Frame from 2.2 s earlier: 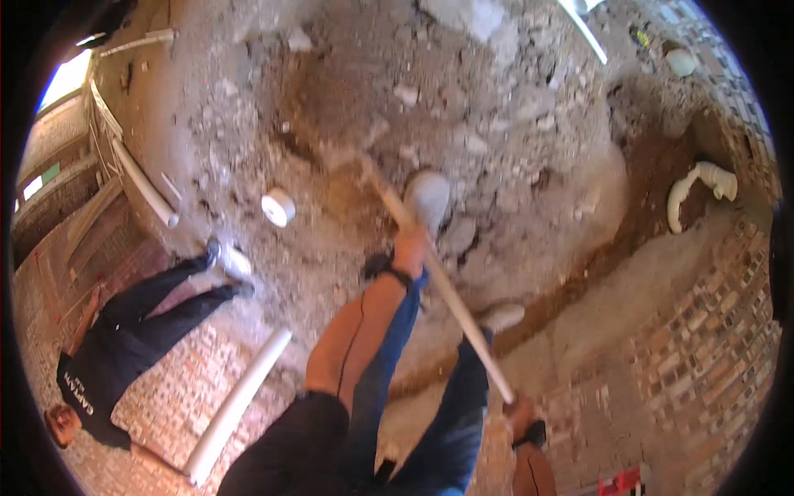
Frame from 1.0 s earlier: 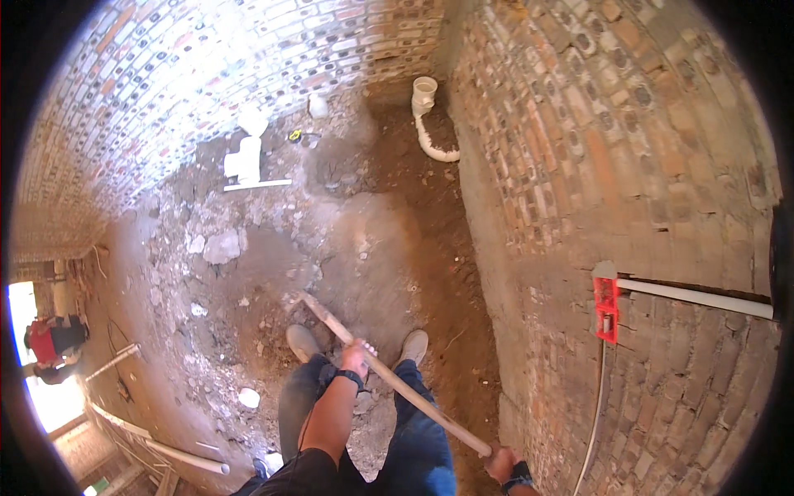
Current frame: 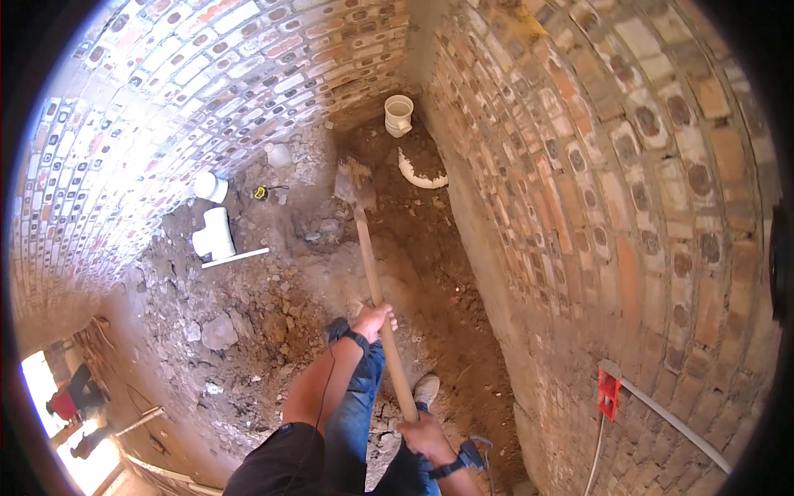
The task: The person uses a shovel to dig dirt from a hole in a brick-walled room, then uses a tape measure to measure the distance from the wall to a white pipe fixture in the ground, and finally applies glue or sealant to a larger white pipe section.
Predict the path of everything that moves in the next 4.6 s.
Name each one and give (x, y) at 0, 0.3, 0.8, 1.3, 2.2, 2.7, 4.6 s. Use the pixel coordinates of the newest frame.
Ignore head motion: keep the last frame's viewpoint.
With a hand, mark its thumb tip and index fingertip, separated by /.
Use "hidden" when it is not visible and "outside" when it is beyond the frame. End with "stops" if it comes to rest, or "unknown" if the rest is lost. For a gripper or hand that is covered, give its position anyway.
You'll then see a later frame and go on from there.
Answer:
wooden-handled shovel: (376, 291) (381, 343) (401, 383) (414, 427) outside outside outside
left hand: (392, 301)/(390, 305) (397, 341)/(395, 342) (416, 387)/(411, 388) (445, 408)/(443, 411) (336, 484)/(342, 480) (384, 490)/(383, 484) outside
right hand: (396, 422)/(406, 425) (439, 480)/(449, 477) outside outside outside outside outside

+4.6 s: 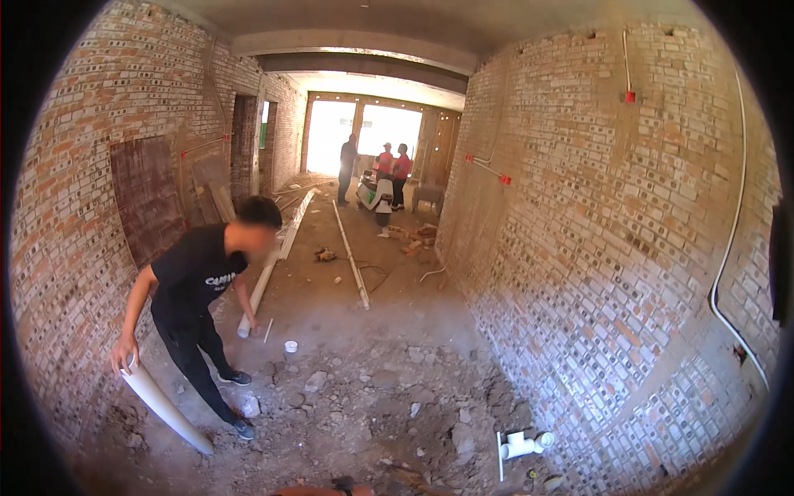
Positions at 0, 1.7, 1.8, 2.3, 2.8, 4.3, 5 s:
wooden-handled shovel: (412, 481) outside outside (453, 489) (459, 476) outside outside
left hand: (393, 481)/(396, 489) outside outside (454, 489)/(453, 493) (458, 479)/(466, 482) outside outside
right hand: outside outside outside (485, 492)/(486, 490) (490, 467)/(491, 463) outside outside

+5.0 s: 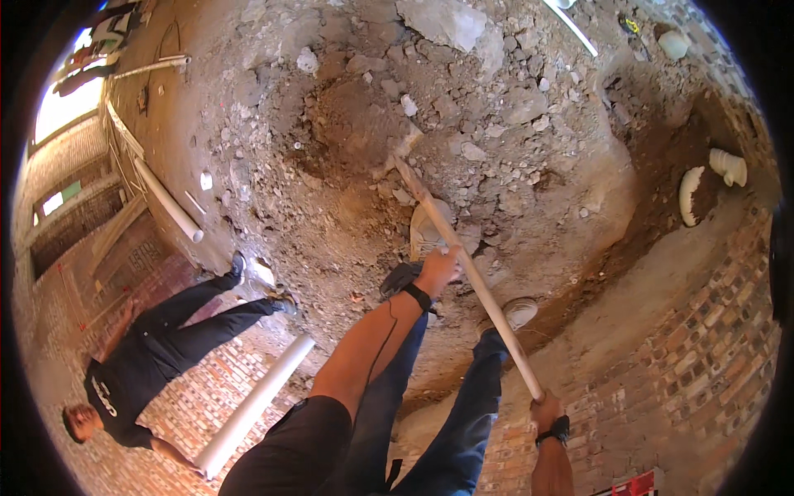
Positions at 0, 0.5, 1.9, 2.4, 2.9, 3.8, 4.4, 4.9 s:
wooden-handled shovel: (454, 246) (418, 242) (642, 285) (664, 267) (667, 271) (713, 282) (699, 305) (699, 333)
left hand: (444, 237)/(442, 247) (443, 245)/(439, 245) (628, 291)/(628, 290) (640, 270)/(637, 267) (645, 280)/(644, 267) (683, 273)/(685, 253) (674, 298)/(677, 279) (666, 332)/(671, 318)
right hand: (529, 392)/(535, 388) (513, 401)/(517, 401) (523, 418)/(516, 415) (596, 387)/(583, 389) (584, 398)/(571, 393) (672, 392)/(666, 384) (657, 415)/(651, 401) (639, 461)/(632, 457)

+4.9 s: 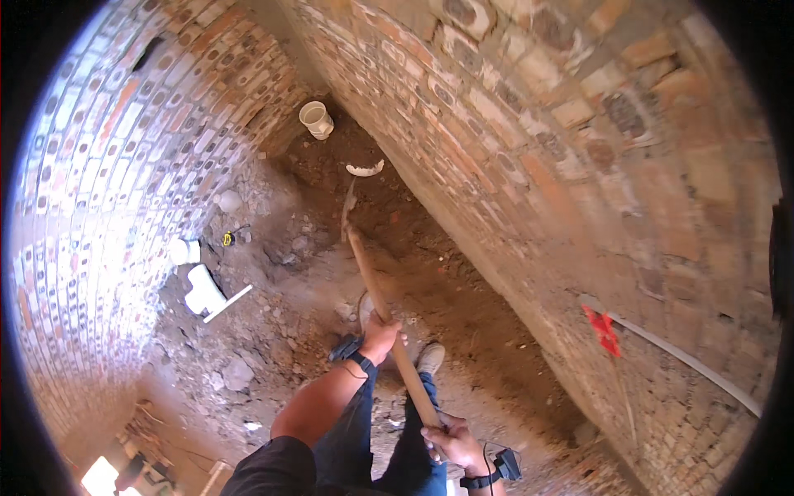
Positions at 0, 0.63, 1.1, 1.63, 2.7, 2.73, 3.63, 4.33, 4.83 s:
wooden-handled shovel: (378, 304) (264, 317) (254, 303) (224, 260) (199, 182) (198, 180) (197, 208) (193, 185) (206, 200)
left hand: (398, 316)/(390, 306) (302, 349)/(289, 332) (234, 306)/(229, 310) (213, 270)/(206, 274) (183, 192)/(178, 194) (183, 190)/(178, 192) (188, 219)/(183, 221) (178, 195)/(173, 198) (191, 216)/(183, 218)
right hand: (423, 424)/(424, 424) (277, 370)/(283, 346) (355, 235)/(356, 227) (363, 112)/(371, 109) (319, 90)/(327, 89) (316, 88)/(325, 86) (312, 79)/(317, 80) (329, 90)/(335, 92) (331, 96)/(337, 98)

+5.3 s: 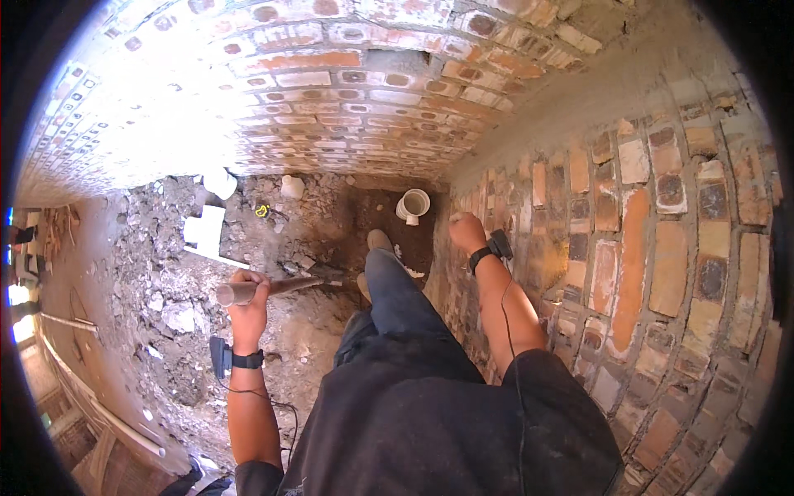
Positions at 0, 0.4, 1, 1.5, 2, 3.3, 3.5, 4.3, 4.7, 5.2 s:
wooden-handled shovel: (285, 286) (289, 275) (288, 274) (289, 270) (290, 269) (276, 292) (277, 281) (289, 261) (270, 313) (161, 459)
left hand: (264, 279)/(258, 280) (271, 265)/(264, 264) (270, 264)/(263, 264) (273, 257)/(268, 255) (271, 256)/(265, 255) (262, 292)/(255, 292) (259, 278)/(253, 278) (275, 241)/(270, 241) (271, 303)/(269, 309) unknown
right hand: (449, 220)/(451, 218) (454, 233)/(455, 232) (450, 230)/(451, 228) (437, 238)/(438, 239) (438, 259)/(443, 265) (427, 245)/(433, 252) (432, 256)/(438, 263) (422, 262)/(429, 265) (421, 253)/(423, 251) (374, 225)/(379, 221)

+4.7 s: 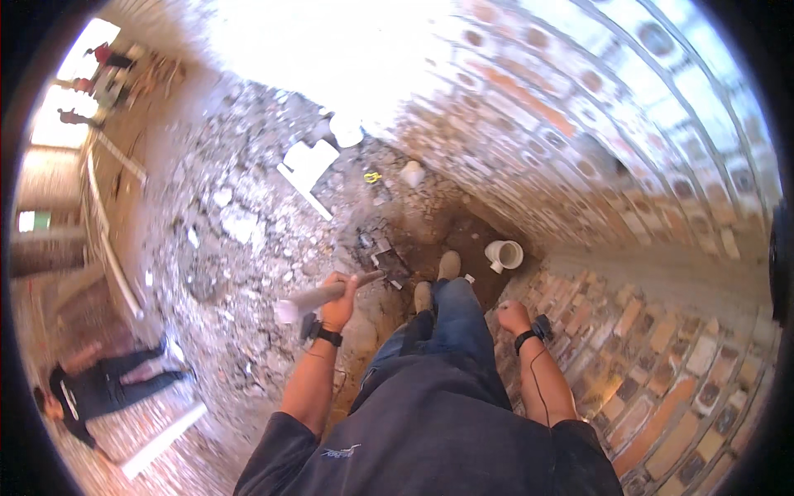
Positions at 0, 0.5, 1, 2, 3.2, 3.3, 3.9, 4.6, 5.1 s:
wooden-handled shovel: (347, 285) (163, 345) (240, 262) (214, 240) stops
left hand: (354, 277)/(348, 281) (69, 369)/(80, 378) (252, 319)/(251, 323) (391, 311)/(394, 301) (499, 247)/(493, 245) (499, 247)/(493, 245) (505, 252)/(500, 245) (503, 249)/(504, 249) (462, 254)/(467, 248)
right hand: (499, 307)/(500, 305) (477, 261)/(482, 259) (526, 264)/(529, 264) (441, 337)/(443, 332) (483, 311)/(489, 310) (483, 311)/(488, 310) (462, 289)/(462, 292) (462, 296)/(457, 295) (480, 305)/(488, 307)

